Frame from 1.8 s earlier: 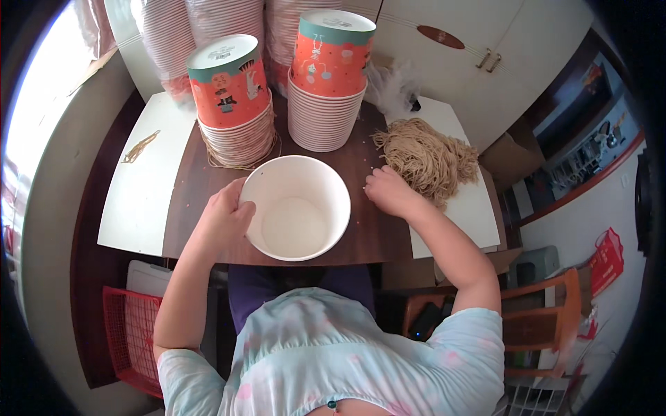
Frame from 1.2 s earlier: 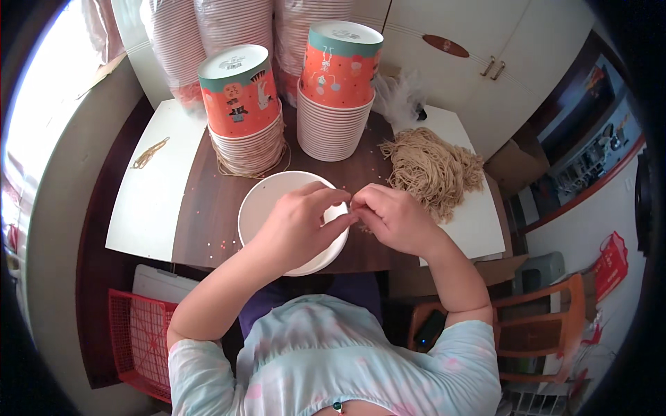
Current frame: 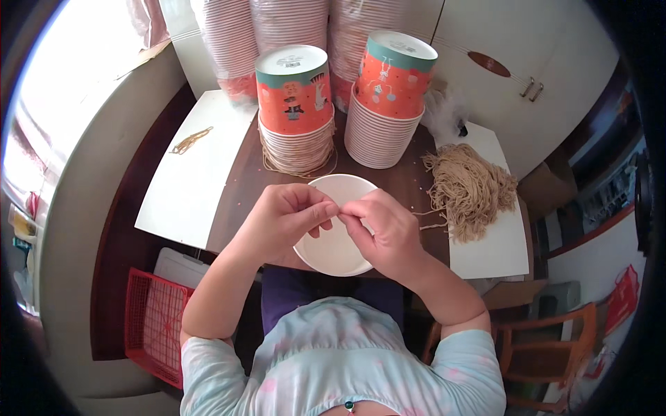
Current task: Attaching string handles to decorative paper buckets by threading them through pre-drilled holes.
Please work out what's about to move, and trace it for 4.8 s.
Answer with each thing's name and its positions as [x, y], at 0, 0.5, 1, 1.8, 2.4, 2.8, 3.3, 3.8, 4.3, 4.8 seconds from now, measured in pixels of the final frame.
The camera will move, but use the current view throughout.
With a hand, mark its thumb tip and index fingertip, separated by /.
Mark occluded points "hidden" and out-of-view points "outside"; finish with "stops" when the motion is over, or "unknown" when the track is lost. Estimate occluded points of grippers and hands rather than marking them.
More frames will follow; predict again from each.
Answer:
orange paper bucket: [338, 227] [338, 227] [338, 227] [360, 225] [364, 228] [366, 228] [374, 210] [354, 188] [351, 197] [348, 198]
tan twine string: [416, 214] [420, 222] [414, 230] [354, 195] [400, 194] [401, 194] [413, 199] [350, 253] [338, 238] [341, 263]
left hand: [334, 206]/[334, 211] [334, 233]/[336, 216] [334, 261]/[334, 261] [316, 207]/[320, 194] [310, 210]/[319, 208] [314, 214]/[318, 207] [323, 223]/[321, 221] [322, 231]/[329, 234] [331, 253]/[335, 238] [325, 254]/[328, 243]
right hand: [345, 216]/[348, 207] [346, 226]/[348, 219] [352, 259]/[348, 254] [343, 204]/[343, 205] [334, 211]/[331, 209] [331, 209]/[330, 207] [341, 222]/[339, 212] [369, 236]/[375, 231] [335, 284]/[339, 275] [343, 245]/[336, 236]

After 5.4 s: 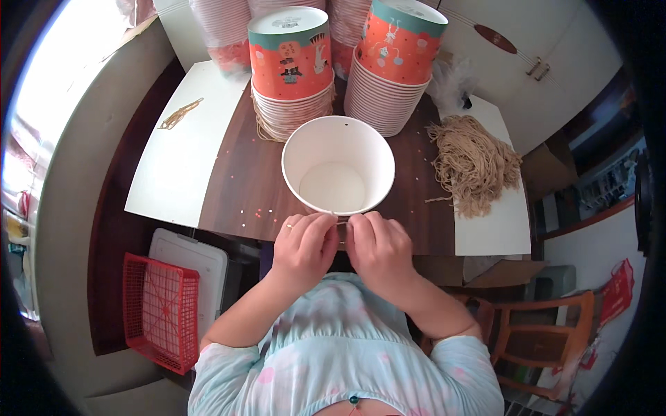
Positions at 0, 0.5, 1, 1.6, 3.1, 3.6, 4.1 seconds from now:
orange paper bucket: [338, 166] [307, 161] [297, 163] [278, 169] [284, 168] [318, 161] [317, 161]
tan twine string: [341, 229] [319, 219] [306, 221] [300, 228] [304, 229] [332, 224] [326, 224]
left hand: [331, 226]/[332, 217] [318, 223]/[309, 218] [304, 230]/[293, 225] [293, 230]/[279, 228] [299, 234]/[298, 231] [320, 222]/[318, 216] [316, 221]/[315, 217]
right hand: [354, 228]/[355, 225] [326, 215]/[326, 213] [316, 221]/[320, 215] [313, 222]/[299, 218] [318, 215]/[304, 215] [349, 212]/[350, 208] [341, 228]/[341, 226]

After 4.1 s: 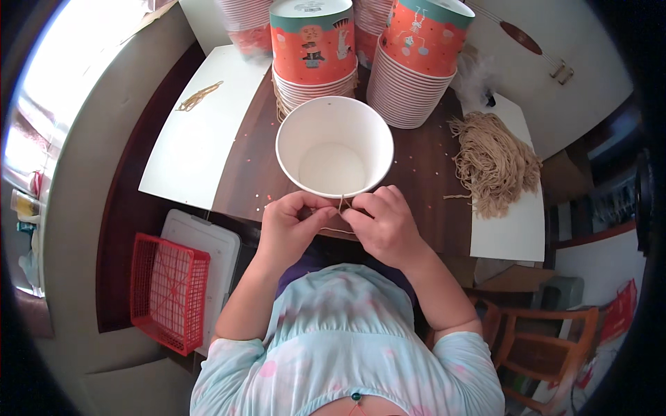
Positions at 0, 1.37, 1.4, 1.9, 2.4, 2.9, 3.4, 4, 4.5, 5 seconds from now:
orange paper bucket: [334, 148] [356, 158] [364, 160] [398, 177] [398, 177] [398, 177] [398, 177] [393, 181] [394, 183] [407, 179]
tan twine string: [340, 213] [343, 223] [338, 221] [385, 221] [384, 177] [369, 195] [369, 195] [418, 207] [414, 206] [452, 179]
left hand: [330, 210]/[329, 206] [309, 253]/[315, 248] [293, 244]/[297, 242] [365, 175]/[356, 199] [359, 182]/[366, 195] [369, 207]/[364, 201] [361, 201]/[359, 197] [343, 147]/[350, 145] [347, 152]/[353, 148] [353, 181]/[351, 176]
right hand: [355, 219]/[355, 216] [392, 194]/[397, 189] [404, 195]/[409, 190] [429, 204]/[418, 123] [407, 168]/[401, 166] [373, 211]/[354, 181] [379, 200]/[378, 195] [369, 150]/[371, 153] [369, 150]/[371, 155] [367, 180]/[366, 176]

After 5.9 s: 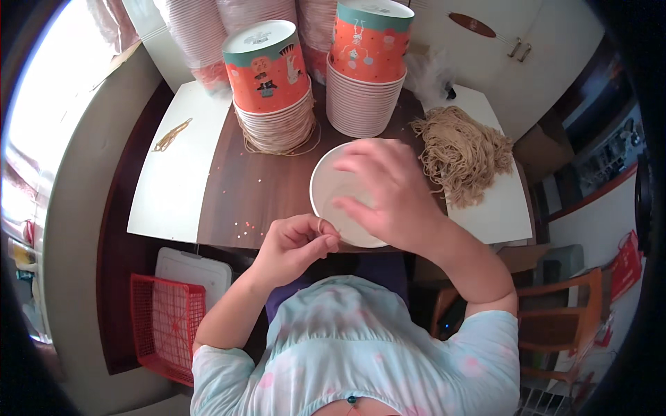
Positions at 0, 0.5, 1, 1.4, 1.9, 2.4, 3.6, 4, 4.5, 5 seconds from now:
orange paper bucket: [359, 194] [362, 194] [319, 187] [294, 188] [296, 187] [297, 184] [313, 177] [296, 188] [249, 169] [249, 32]
tan twine string: [321, 226] [354, 204] [320, 240] [313, 235] [305, 228] [299, 201] [300, 208] [286, 165] [266, 207] hidden
left hand: [331, 242]/[334, 238] [325, 248]/[324, 243] [319, 250]/[315, 248] [309, 248]/[306, 245] [308, 250]/[307, 244] [312, 249]/[308, 242] [308, 233]/[308, 237] [272, 221]/[284, 234] [196, 228]/[187, 185] [257, 60]/[183, 29]
right hand: [346, 198]/[349, 184] [351, 243]/[352, 238] [337, 250]/[332, 240] [323, 244]/[309, 238] [327, 238]/[313, 237] [328, 235]/[315, 235] [319, 239]/[320, 227] [318, 241]/[317, 220] [305, 151]/[283, 132] [278, 50]/[281, 15]

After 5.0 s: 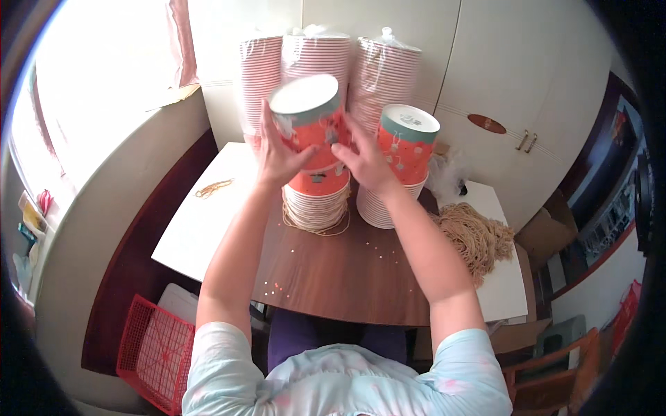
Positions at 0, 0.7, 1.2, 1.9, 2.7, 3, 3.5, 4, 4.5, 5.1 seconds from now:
orange paper bucket: [310, 123] [316, 153] stops
orange paper bucket: [406, 145] [399, 142] [454, 144] [356, 276] [359, 276] [359, 276] [372, 276] [377, 289] stops
tan twine string: hidden hidden hidden [429, 272] [438, 212] [424, 227] [396, 252] [415, 252] [420, 274] [421, 271]
left hand: [314, 150]/[259, 104] [383, 203]/[353, 161] [367, 195]/[358, 179] [322, 259]/[323, 248] [404, 215]/[399, 212] [394, 217]/[387, 207] [333, 281]/[328, 246] [334, 264]/[340, 261] [335, 263]/[341, 257] [336, 268]/[343, 260]
right hand: [334, 148]/[338, 116] [408, 128]/[417, 119] [504, 173]/[503, 172] [434, 273]/[436, 270] [491, 133]/[484, 138] unknown

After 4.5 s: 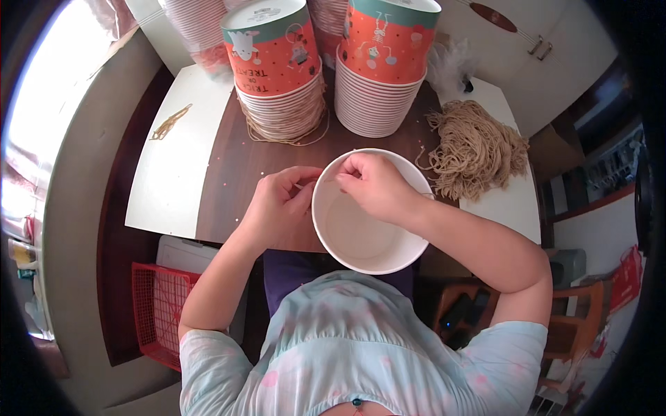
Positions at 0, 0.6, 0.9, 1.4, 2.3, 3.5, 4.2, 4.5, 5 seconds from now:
orange paper bucket: [371, 212] [376, 209] [378, 212] [379, 214] [388, 218] [387, 218] [387, 218] [387, 218] [377, 173]
tan twine string: [427, 193] [427, 189] [428, 192] [429, 193] [432, 197] [434, 199] [433, 198] [432, 198] [330, 214]
left hand: [313, 184]/[320, 174] [314, 191]/[324, 178] [316, 193]/[325, 181] [321, 193]/[329, 183] [325, 206]/[327, 191] [319, 207]/[324, 194] [321, 210]/[328, 197] [324, 209]/[328, 198] [317, 219]/[317, 222]
right hand: [337, 178]/[340, 182] [338, 177]/[341, 183] [339, 178]/[341, 186] [338, 179]/[336, 187] [351, 191]/[351, 198] [348, 202]/[350, 204] [343, 200]/[346, 201] [340, 201]/[342, 202] [364, 234]/[380, 210]

